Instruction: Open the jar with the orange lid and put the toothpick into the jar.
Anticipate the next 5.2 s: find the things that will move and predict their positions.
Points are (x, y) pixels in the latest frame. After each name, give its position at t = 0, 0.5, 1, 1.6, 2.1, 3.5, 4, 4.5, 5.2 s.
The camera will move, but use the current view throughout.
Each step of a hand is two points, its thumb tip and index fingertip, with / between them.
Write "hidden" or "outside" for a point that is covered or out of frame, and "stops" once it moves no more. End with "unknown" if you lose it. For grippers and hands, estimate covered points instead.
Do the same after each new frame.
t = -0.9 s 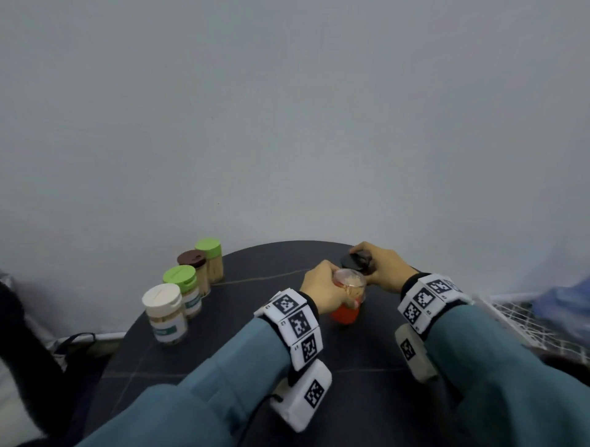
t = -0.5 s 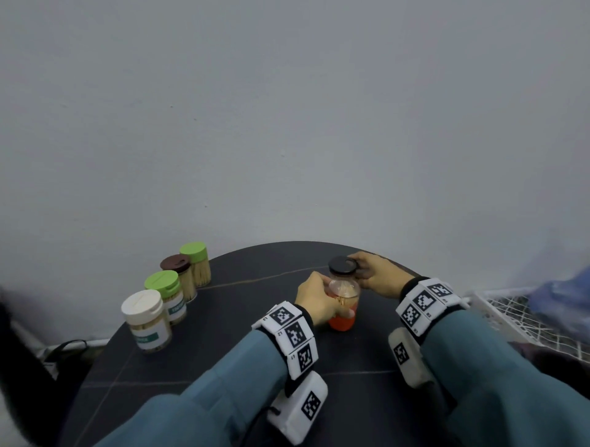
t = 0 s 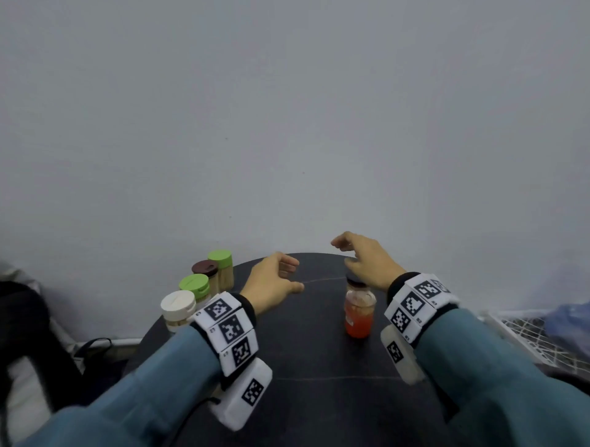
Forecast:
clear jar with orange base: (360, 314) (360, 314) (360, 314) (360, 314) (360, 314) (355, 314) (350, 310) (345, 306) (345, 306)
white-lidded labeled jar: (179, 312) (179, 312) (175, 316) (246, 293) (314, 313) (332, 309) (324, 307) stops
green-lidded toothpick jar: (221, 270) (221, 270) (226, 271) (298, 276) (331, 285) stops
green-lidded labeled jar: (196, 291) (196, 291) (196, 291) (196, 291) (196, 291) (196, 291) (196, 295) (196, 298) (268, 275)
brown-lidded toothpick jar: (207, 277) (207, 277) (207, 277) (207, 277) (207, 277) (207, 277) (207, 277) (207, 271) (224, 281)
left hand: (298, 285)/(291, 264) (196, 299)/(169, 269) (190, 315)/(179, 297) (263, 289)/(255, 273) (324, 316)/(315, 291) (334, 325)/(333, 264) (239, 267)/(250, 251) (207, 261)/(209, 260) (228, 264)/(228, 266)
right hand: (343, 259)/(328, 244) (231, 271)/(222, 245) (225, 272)/(216, 252) (301, 279)/(290, 254) (332, 290)/(317, 268) (357, 328)/(344, 264) (281, 278)/(272, 256) (182, 305)/(204, 281) (262, 277)/(280, 267)

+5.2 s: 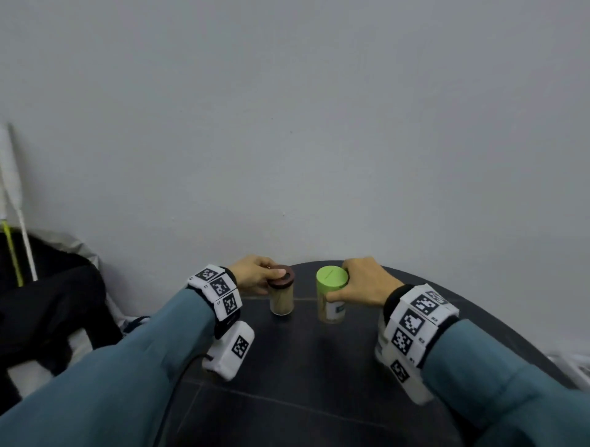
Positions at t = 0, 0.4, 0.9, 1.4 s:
clear jar with orange base: (428, 350) (428, 350) (428, 350) (441, 361)
green-lidded labeled jar: (332, 294) (363, 304) (371, 306) (376, 300)
brown-lidded toothpick jar: (281, 290) (323, 314) (340, 324) (361, 334)
left hand: (285, 272)/(285, 274) (328, 295)/(328, 293) (349, 283)/(334, 268) (379, 290)/(363, 267)
right hand: (325, 295)/(343, 284) (361, 306)/(373, 289) (373, 304)/(381, 283) (397, 302)/(401, 280)

